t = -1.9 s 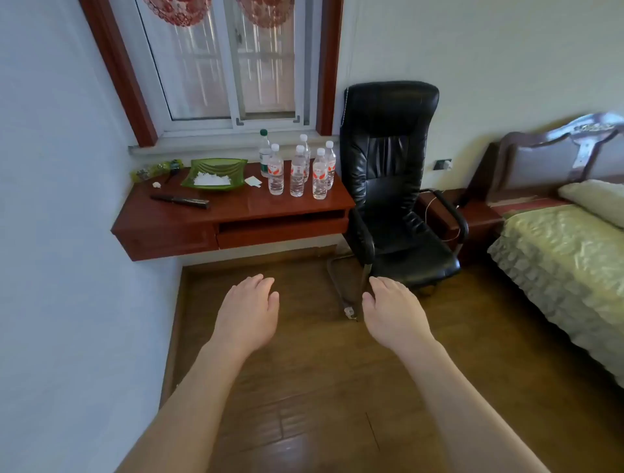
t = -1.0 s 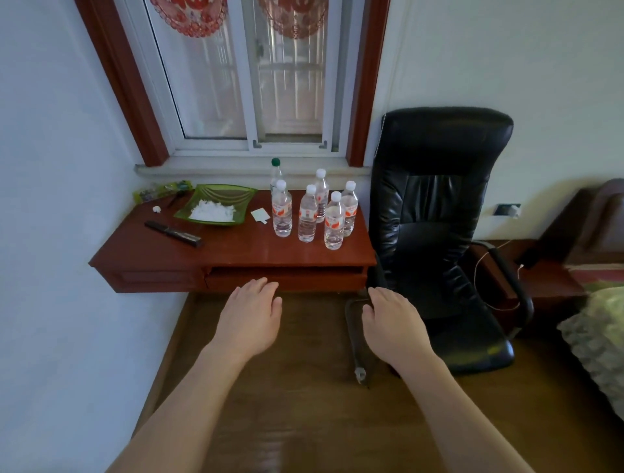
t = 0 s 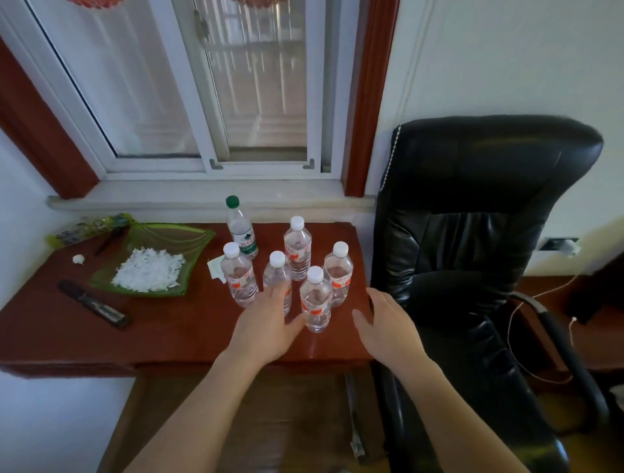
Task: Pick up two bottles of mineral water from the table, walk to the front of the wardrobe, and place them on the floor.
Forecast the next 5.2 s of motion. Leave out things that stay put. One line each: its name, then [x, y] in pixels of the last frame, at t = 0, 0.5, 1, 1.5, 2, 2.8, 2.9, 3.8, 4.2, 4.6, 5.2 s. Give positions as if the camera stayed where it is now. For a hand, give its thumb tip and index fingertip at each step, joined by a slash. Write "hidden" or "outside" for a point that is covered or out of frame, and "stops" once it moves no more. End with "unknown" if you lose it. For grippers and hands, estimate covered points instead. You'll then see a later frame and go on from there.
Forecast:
white-capped water bottle with red label: [315, 301] [316, 294] [317, 293] [313, 289] [317, 297] outside outside hidden hidden hidden hidden
white-capped water bottle with red label: [337, 274] [337, 274] [337, 271] [346, 268] [365, 291] outside outside hidden hidden hidden hidden
left hand: [310, 313]/[296, 279] [333, 305]/[316, 277] [330, 302]/[320, 276] [328, 296]/[312, 270] [332, 309]/[316, 269] outside outside unknown
right hand: [353, 305]/[366, 284] [341, 284]/[359, 252] [336, 286]/[337, 254] [341, 282]/[351, 249] [356, 304]/[374, 268] outside outside unknown

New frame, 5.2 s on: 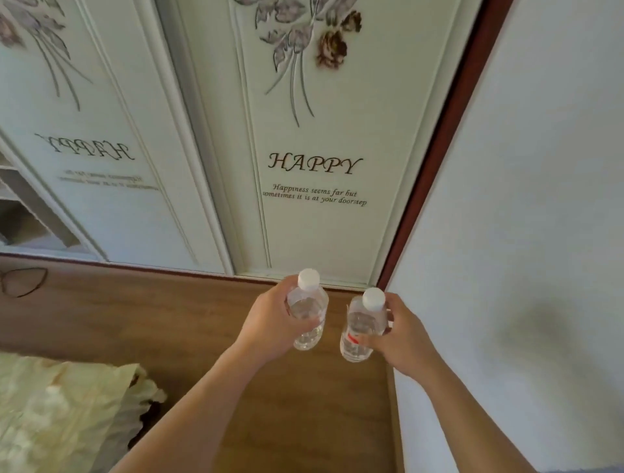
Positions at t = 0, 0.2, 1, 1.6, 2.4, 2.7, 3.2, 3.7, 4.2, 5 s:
white-capped water bottle with red label: [307, 309] [327, 266] [346, 262] [346, 298] [344, 301] stops
white-capped water bottle with red label: [364, 325] [371, 284] [367, 271] [359, 304] stops
left hand: [323, 318]/[308, 279] [339, 276]/[329, 244] [351, 269]/[349, 255] [348, 305]/[348, 292] [345, 308]/[344, 295] [345, 308]/[342, 294] [346, 277]/[343, 264] [351, 212]/[351, 203] [334, 178]/[338, 169] [364, 303]/[388, 284]
right hand: [350, 334]/[369, 297] [360, 292]/[378, 262] [360, 276]/[370, 265] [356, 309]/[361, 298] [355, 310]/[361, 299] [357, 310]/[365, 299] [360, 284]/[367, 277] [371, 220]/[376, 216] [383, 196]/[393, 190] [434, 416]/[472, 413]

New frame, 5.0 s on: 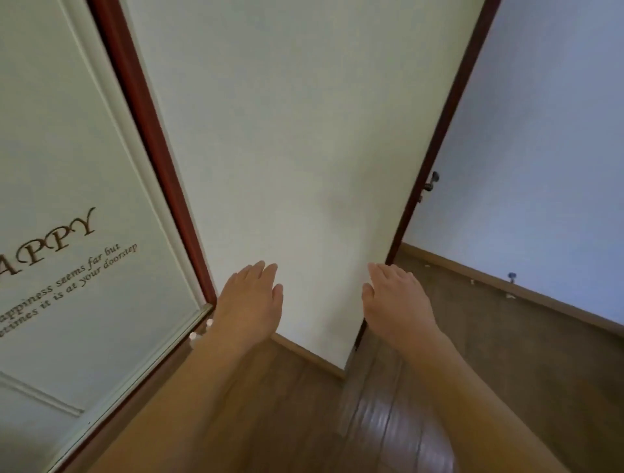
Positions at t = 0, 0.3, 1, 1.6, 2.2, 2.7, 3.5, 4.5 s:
left hand: [278, 281]/[273, 258] [441, 323]/[428, 291] outside outside outside outside outside outside
right hand: [367, 281]/[369, 265] [549, 353]/[546, 325] outside outside outside outside outside outside

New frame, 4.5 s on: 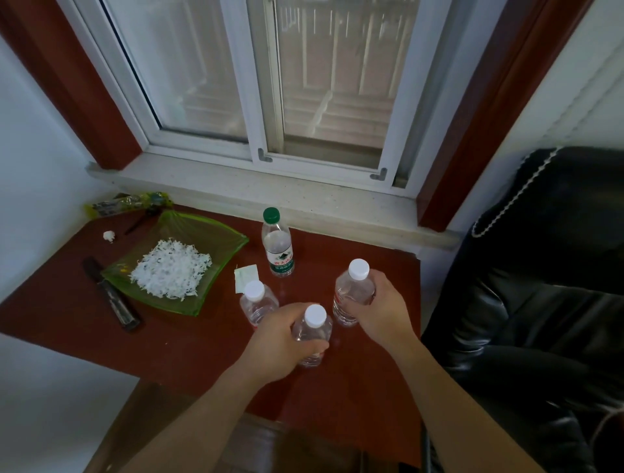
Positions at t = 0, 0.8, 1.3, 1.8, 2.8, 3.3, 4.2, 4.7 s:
white-capped water bottle with red label: [312, 335] [375, 426] outside hidden hidden hidden hidden hidden
white-capped water bottle with red label: [353, 293] [471, 467] hidden hidden hidden hidden hidden hidden
left hand: [327, 343]/[322, 311] [392, 446]/[403, 388] outside unknown
right hand: [342, 300]/[363, 273] outside/[499, 441] unknown

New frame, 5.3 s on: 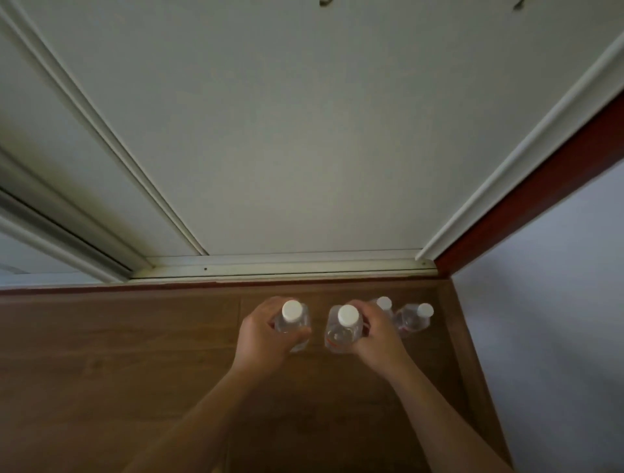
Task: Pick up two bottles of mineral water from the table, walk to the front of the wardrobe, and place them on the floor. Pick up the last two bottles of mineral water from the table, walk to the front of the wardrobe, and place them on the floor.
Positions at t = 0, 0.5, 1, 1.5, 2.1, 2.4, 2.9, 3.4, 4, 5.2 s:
white-capped water bottle with red label: [293, 323] [302, 316] [306, 315] [309, 323] [309, 323] [309, 323] [309, 323] [309, 323] hidden hidden
left hand: [308, 333]/[299, 308] [314, 325]/[308, 304] [317, 327]/[310, 305] [322, 326]/[312, 295] [323, 272]/[311, 236] outside unknown
right hand: [339, 340]/[345, 303] [342, 328]/[339, 299] [337, 342]/[340, 313] [334, 343]/[344, 307] [365, 285]/[374, 246] outside/[522, 18] unknown

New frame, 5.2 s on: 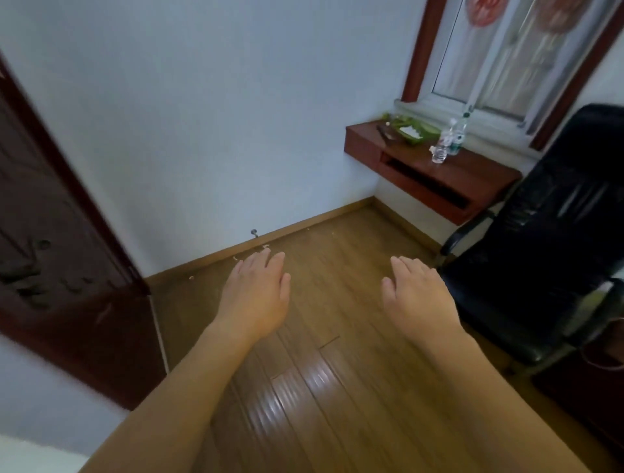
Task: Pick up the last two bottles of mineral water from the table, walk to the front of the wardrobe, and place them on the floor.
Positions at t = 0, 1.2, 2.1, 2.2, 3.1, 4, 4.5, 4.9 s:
white-capped water bottle with red label: [443, 142] [443, 142] [443, 142] [443, 142] [443, 142] [451, 137] [466, 125] [485, 121]
green-capped water bottle: [458, 135] [458, 135] [458, 135] [458, 135] [458, 135] [463, 130] [468, 114] [479, 110]
left hand: [288, 270]/[283, 246] [394, 147]/[391, 139] [419, 115]/[420, 108] [424, 113]/[424, 106] [452, 116]/[454, 109] [467, 125]/[469, 123] [472, 109]/[477, 102] [479, 106]/[492, 98]
right hand: [386, 275]/[391, 255] [444, 155]/[452, 151] [453, 121]/[465, 119] [456, 118]/[466, 117] [443, 124]/[463, 125] [448, 129]/[453, 124] [462, 118]/[471, 110] [480, 111]/[493, 105]

